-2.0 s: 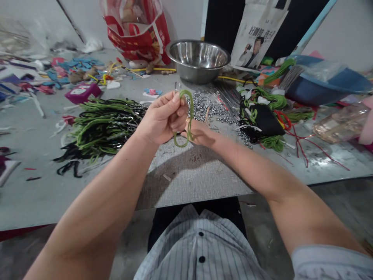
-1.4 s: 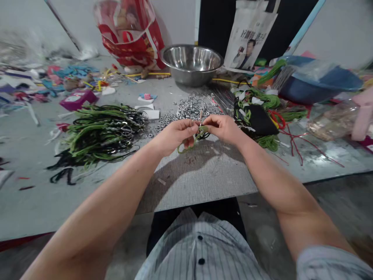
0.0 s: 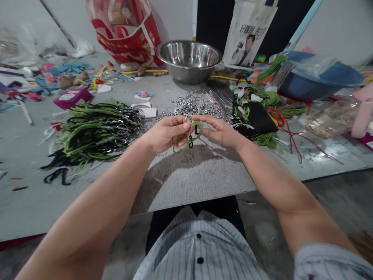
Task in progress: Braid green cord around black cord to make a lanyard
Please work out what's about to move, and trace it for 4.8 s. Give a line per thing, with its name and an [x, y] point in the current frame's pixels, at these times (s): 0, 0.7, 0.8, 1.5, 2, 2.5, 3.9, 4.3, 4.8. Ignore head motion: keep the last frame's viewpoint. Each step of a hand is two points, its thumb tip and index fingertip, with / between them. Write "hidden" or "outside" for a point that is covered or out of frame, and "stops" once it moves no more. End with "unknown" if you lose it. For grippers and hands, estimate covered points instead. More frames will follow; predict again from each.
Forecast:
green cord: [191, 134] [192, 134] [192, 135] [191, 133] [186, 131] [191, 140] [189, 141] [198, 128] [201, 128]
black cord: [194, 135] [219, 111] [219, 112] [221, 124] [219, 136] [194, 124] [195, 136] [191, 146] [192, 150]
left hand: [193, 127]/[186, 130] [197, 127]/[189, 130] [198, 128]/[190, 132] [189, 120]/[185, 126] [182, 116]/[177, 124] [193, 127]/[193, 134] [192, 123]/[188, 127] [196, 128]/[193, 130] [203, 133]/[198, 138]
right hand: [198, 132]/[191, 125] [233, 90]/[230, 111] [234, 89]/[231, 110] [242, 82]/[234, 101] [220, 102]/[214, 109] [194, 132]/[184, 123] [197, 133]/[188, 122] [194, 126]/[188, 122] [195, 131]/[193, 130]

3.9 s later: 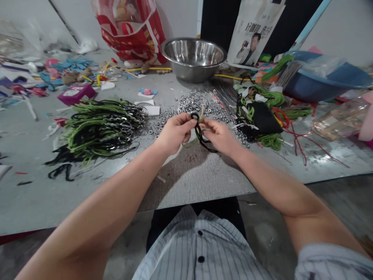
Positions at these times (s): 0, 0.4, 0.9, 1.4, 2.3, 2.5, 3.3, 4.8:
green cord: [193, 140] [203, 127] [205, 127] [205, 130] [203, 127] [204, 127] [204, 129] [200, 119]
black cord: [199, 135] [195, 145] [196, 149] [200, 150] [199, 150] [199, 149] [198, 149] [195, 128]
left hand: [197, 122]/[192, 125] [200, 127]/[197, 129] [208, 132]/[202, 137] [207, 131]/[199, 136] [202, 126]/[198, 129] [201, 126]/[198, 129] [198, 126]/[193, 130] [194, 115]/[187, 124]
right hand: [201, 132]/[192, 121] [199, 125]/[193, 121] [200, 129]/[197, 128] [199, 130]/[203, 131] [204, 126]/[201, 120] [203, 127]/[201, 122] [202, 131]/[208, 140] [199, 136]/[198, 139]

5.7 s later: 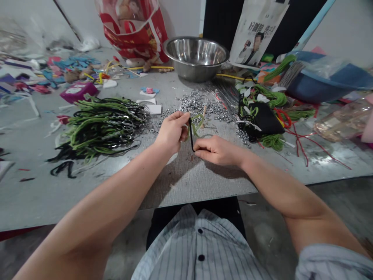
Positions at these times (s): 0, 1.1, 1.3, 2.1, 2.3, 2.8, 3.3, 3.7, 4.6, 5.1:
green cord: [197, 123] [202, 137] [204, 131] [202, 130] [202, 125] [202, 129] [204, 132] [202, 132] [205, 132] [205, 132]
black cord: [191, 136] [203, 148] [203, 149] [201, 149] [197, 139] [196, 143] [198, 145] [201, 146] [200, 154] [204, 155]
left hand: [191, 113]/[184, 122] [207, 125]/[202, 131] [208, 129]/[200, 134] [210, 139]/[197, 141] [205, 134]/[195, 138] [203, 141]/[191, 146] [184, 137]/[182, 136] [198, 147]/[192, 150] [193, 145]/[199, 148] [192, 146]/[197, 152]
right hand: [195, 155]/[199, 157] [205, 120]/[211, 126] [207, 119]/[213, 125] [208, 113]/[215, 119] [208, 108]/[212, 111] [205, 122]/[209, 124] [215, 134]/[210, 134] [209, 144]/[199, 144] [211, 144]/[201, 148] [212, 148]/[205, 155]

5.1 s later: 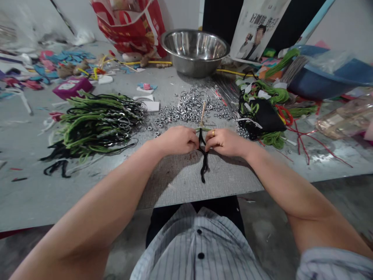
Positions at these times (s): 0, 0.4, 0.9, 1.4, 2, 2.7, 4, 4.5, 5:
black cord: [203, 153] [204, 152] [204, 140] [202, 136] [202, 135] [205, 134] stops
left hand: [191, 144]/[196, 150] [193, 144]/[203, 148] [191, 148]/[194, 154] [194, 156]/[182, 160] [196, 140]/[198, 142] [195, 136]/[198, 135] [189, 127]/[186, 114] [190, 130]/[189, 117] [190, 128]/[196, 122]
right hand: [212, 147]/[205, 154] [214, 148]/[205, 156] [219, 149]/[215, 158] [224, 151]/[223, 159] [209, 141]/[209, 141] [213, 139]/[216, 142] [204, 116]/[197, 108] [195, 116]/[188, 111] [207, 116]/[200, 114]

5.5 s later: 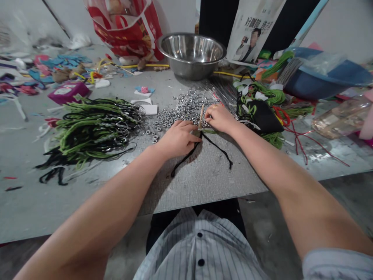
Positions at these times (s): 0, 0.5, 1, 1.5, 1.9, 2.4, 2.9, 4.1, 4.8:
left hand: [193, 141]/[201, 142] [192, 141]/[201, 142] [192, 142]/[200, 145] [190, 139]/[199, 139] [184, 132]/[186, 134] [194, 139]/[193, 142] [212, 143]/[203, 139] [199, 136]/[200, 139] [198, 139]/[197, 138]
right hand: [207, 119]/[204, 121] [209, 121]/[208, 122] [201, 136]/[202, 136] [202, 133]/[202, 134] [229, 132]/[232, 133] [235, 139]/[236, 141] [205, 130]/[210, 134] [207, 134]/[205, 137] [207, 134]/[206, 136]

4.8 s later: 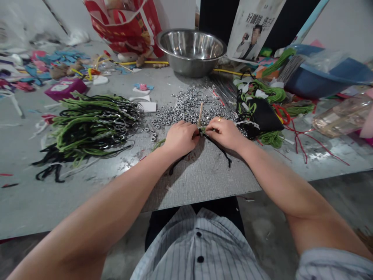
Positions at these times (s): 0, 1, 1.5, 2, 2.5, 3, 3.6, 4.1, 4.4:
left hand: [197, 137]/[196, 136] [199, 127]/[198, 135] [195, 133]/[198, 133] [193, 138]/[197, 138] [193, 139]/[197, 139] [196, 138]/[196, 137] stops

